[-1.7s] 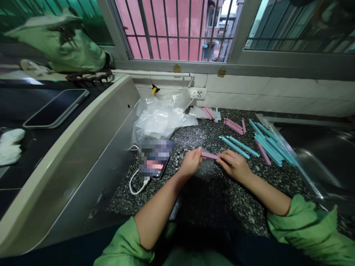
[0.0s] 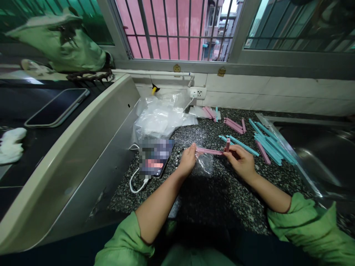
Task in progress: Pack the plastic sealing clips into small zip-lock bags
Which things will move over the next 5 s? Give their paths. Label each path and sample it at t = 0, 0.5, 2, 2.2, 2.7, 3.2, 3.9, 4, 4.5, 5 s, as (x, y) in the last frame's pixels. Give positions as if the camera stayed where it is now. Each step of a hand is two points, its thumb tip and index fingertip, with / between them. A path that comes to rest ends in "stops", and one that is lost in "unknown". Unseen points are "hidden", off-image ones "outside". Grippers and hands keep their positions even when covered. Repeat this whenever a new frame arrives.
pink plastic sealing clip: (215, 151) (222, 149) (223, 150) (222, 152) (221, 153) (221, 153) (213, 153) (212, 153) (210, 150) (209, 150)
left hand: (196, 141)/(198, 155) (193, 138)/(196, 152) (209, 150)/(210, 151) (210, 151)/(208, 156) (209, 149)/(204, 155) (208, 149)/(202, 157) (209, 150)/(203, 159) (209, 151)/(204, 159) (209, 152)/(205, 158) (210, 152)/(207, 157)
right hand: (224, 152)/(224, 151) (227, 148)/(227, 148) (222, 150)/(224, 149) (221, 152)/(223, 151) (220, 154)/(222, 152) (220, 155)/(225, 151) (222, 156)/(223, 154) (222, 156)/(222, 154) (220, 157)/(217, 154) (220, 157)/(216, 154)

